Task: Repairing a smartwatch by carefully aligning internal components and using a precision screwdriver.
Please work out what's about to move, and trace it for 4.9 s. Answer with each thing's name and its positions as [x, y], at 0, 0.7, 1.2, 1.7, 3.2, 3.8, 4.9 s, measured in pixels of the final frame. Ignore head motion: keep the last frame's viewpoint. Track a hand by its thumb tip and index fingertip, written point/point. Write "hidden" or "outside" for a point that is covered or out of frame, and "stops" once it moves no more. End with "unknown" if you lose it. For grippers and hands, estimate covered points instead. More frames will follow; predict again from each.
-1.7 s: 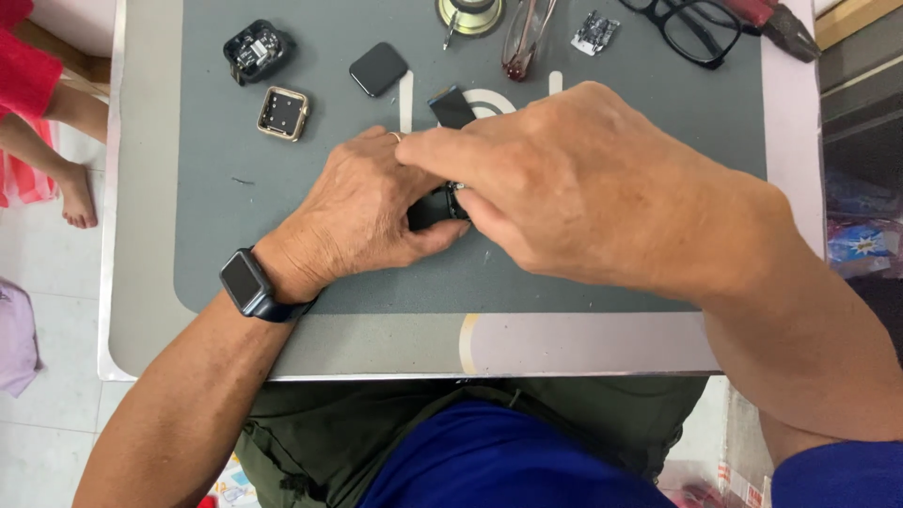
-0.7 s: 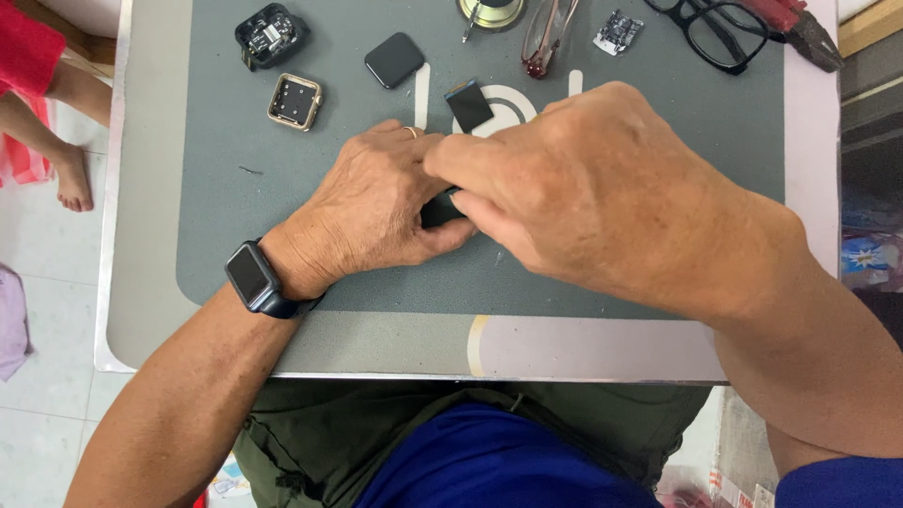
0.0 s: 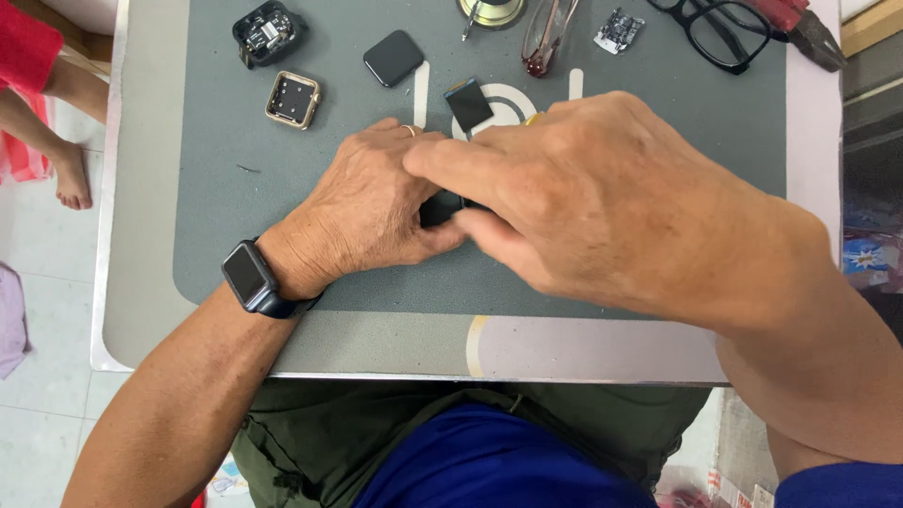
black open smartwatch body: [444, 206] [442, 210] [445, 212] [439, 211] [484, 195] [482, 195] [447, 208]
black and yellow precision screwdriver: [533, 120] hidden hidden hidden [489, 193] [503, 198] hidden
right hand: [483, 195]/[450, 172] [500, 176]/[462, 181] [516, 188]/[419, 167] [464, 170]/[486, 185] [486, 193]/[409, 150] [478, 186]/[433, 157] [462, 162]/[491, 184]

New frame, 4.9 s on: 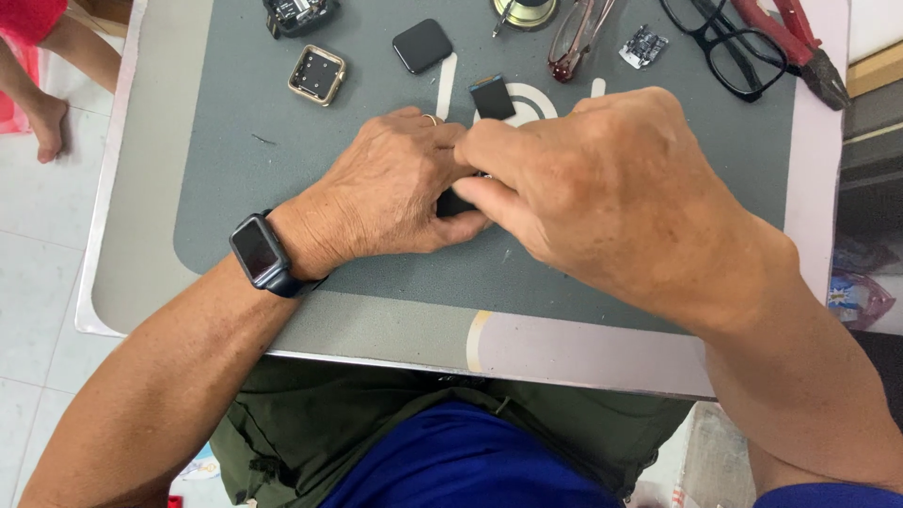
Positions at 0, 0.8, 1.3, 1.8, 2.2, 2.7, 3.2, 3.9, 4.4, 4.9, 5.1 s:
black open smartwatch body: [460, 199] [490, 191] [499, 191] [497, 190] [488, 188] [489, 194] [510, 198] [509, 181] [502, 183] [498, 180] [490, 180]
black and yellow precision screwdriver: hidden hidden [538, 174] [533, 173] [534, 166] [556, 151] [577, 156] hidden hidden hidden hidden
left hand: [480, 203]/[464, 179] [483, 212]/[472, 172] [488, 217]/[464, 178] [486, 217]/[463, 179] [508, 191]/[515, 176] [506, 221]/[492, 202] outside/[678, 437] [528, 220]/[525, 161] [514, 210]/[515, 167] [517, 201]/[517, 164] [516, 198]/[505, 164]
right hand: [488, 151]/[516, 176] [518, 174]/[450, 139] [515, 170]/[483, 151] [497, 162]/[493, 155] [527, 164]/[484, 129] [534, 153]/[517, 129] [547, 152]/[518, 123] [561, 170]/[500, 158] [549, 153]/[506, 148] [541, 146]/[501, 129] [531, 142]/[517, 133]

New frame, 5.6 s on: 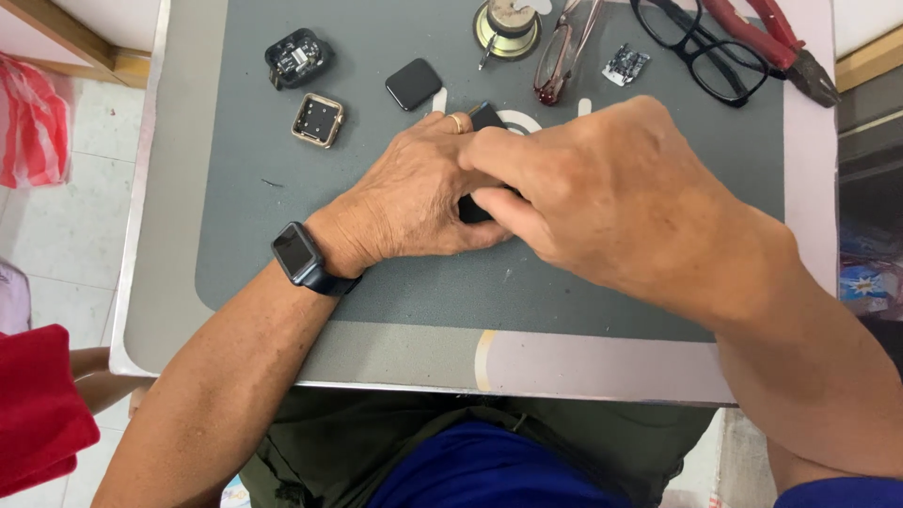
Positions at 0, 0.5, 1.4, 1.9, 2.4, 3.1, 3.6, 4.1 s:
black and yellow precision screwdriver: hidden hidden [522, 185] [515, 187] [560, 109] hidden hidden [566, 99]
right hand: [493, 164]/[512, 185] [495, 163]/[503, 168] [489, 160]/[489, 161] [514, 175]/[461, 167] [520, 168]/[451, 139] [490, 163]/[488, 162] [501, 158]/[468, 149] [512, 167]/[463, 140]

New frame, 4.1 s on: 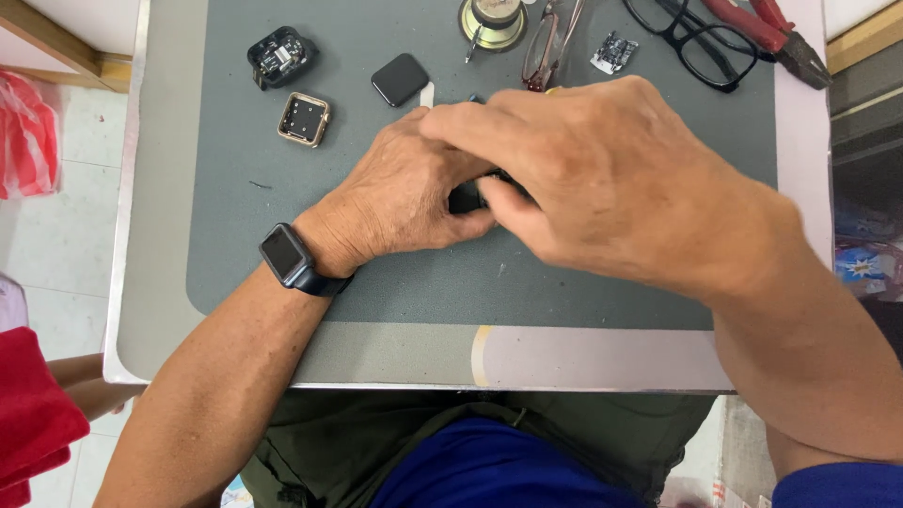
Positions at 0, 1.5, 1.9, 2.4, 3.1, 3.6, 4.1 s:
black open smartwatch body: [470, 196] [462, 199] [458, 203] [475, 194] [447, 205] [452, 204] [456, 199]
black and yellow precision screwdriver: [553, 92] hidden hidden [517, 171] hidden hidden hidden
left hand: [485, 204]/[486, 183] [488, 199]/[464, 181] [484, 198]/[463, 179] [497, 206]/[480, 181] [478, 202]/[455, 181] [490, 199]/[471, 179] [486, 201]/[463, 181]
right hand: [501, 163]/[451, 137] [484, 147]/[498, 168] [479, 147]/[491, 171] [493, 141]/[481, 148] [500, 149]/[509, 170] [486, 150]/[493, 151] [474, 147]/[486, 159]

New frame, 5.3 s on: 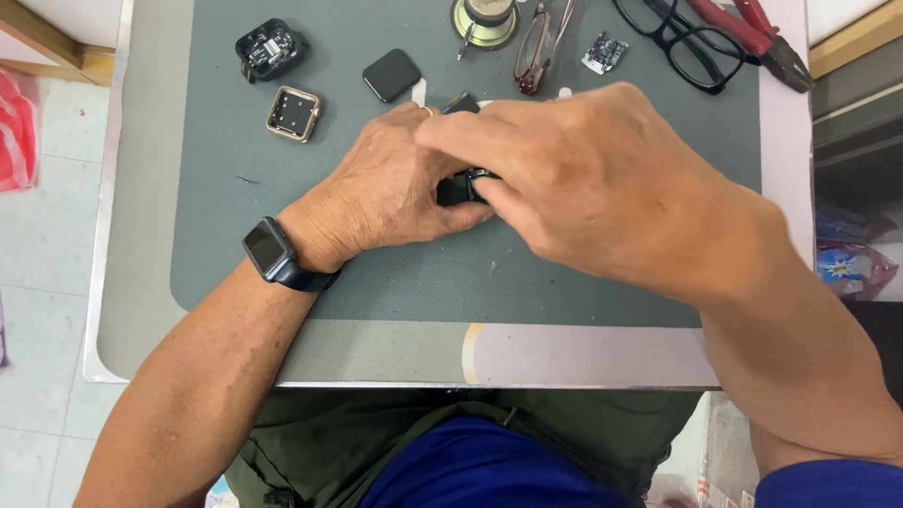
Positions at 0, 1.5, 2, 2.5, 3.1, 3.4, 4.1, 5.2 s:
black open smartwatch body: [468, 185] [442, 195] [443, 196] [463, 189] [474, 188] [475, 185] [455, 190] [454, 191]
left hand: [486, 199]/[467, 180] [483, 198]/[449, 179] [469, 199]/[447, 177] [487, 204]/[477, 176] [484, 209]/[484, 174] [479, 203]/[489, 170] [490, 199]/[469, 178] [482, 200]/[460, 168]
right hand: [491, 165]/[449, 146] [474, 151]/[505, 177] [462, 148]/[508, 177] [488, 138]/[479, 136] [489, 155]/[467, 128] [504, 160]/[447, 121] [471, 145]/[455, 131] [511, 169]/[442, 150]

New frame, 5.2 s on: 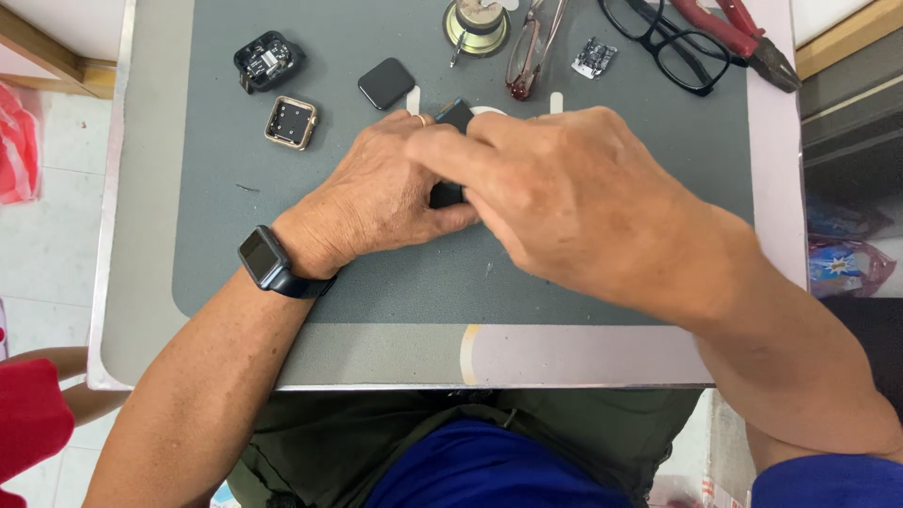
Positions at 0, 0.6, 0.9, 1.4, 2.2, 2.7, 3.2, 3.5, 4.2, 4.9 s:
black open smartwatch body: [449, 193] [444, 194] [442, 195] [448, 193] [455, 190] [467, 188] [476, 185] [467, 187] [451, 191] [488, 167]
left hand: [476, 202]/[454, 171] [479, 200]/[455, 175] [470, 201]/[447, 172] [481, 198]/[454, 185] [485, 207]/[461, 180] [483, 204]/[469, 178] [478, 210]/[477, 169] [479, 210]/[469, 174] [484, 199]/[468, 172] [480, 186]/[473, 153]
right hand: [502, 170]/[434, 153] [455, 148]/[441, 140] [483, 150]/[473, 171] [464, 142]/[462, 148] [461, 140]/[510, 170] [493, 159]/[441, 134] [497, 174]/[432, 128] [470, 149]/[465, 157] [476, 172]/[471, 191] [473, 147]/[445, 121]

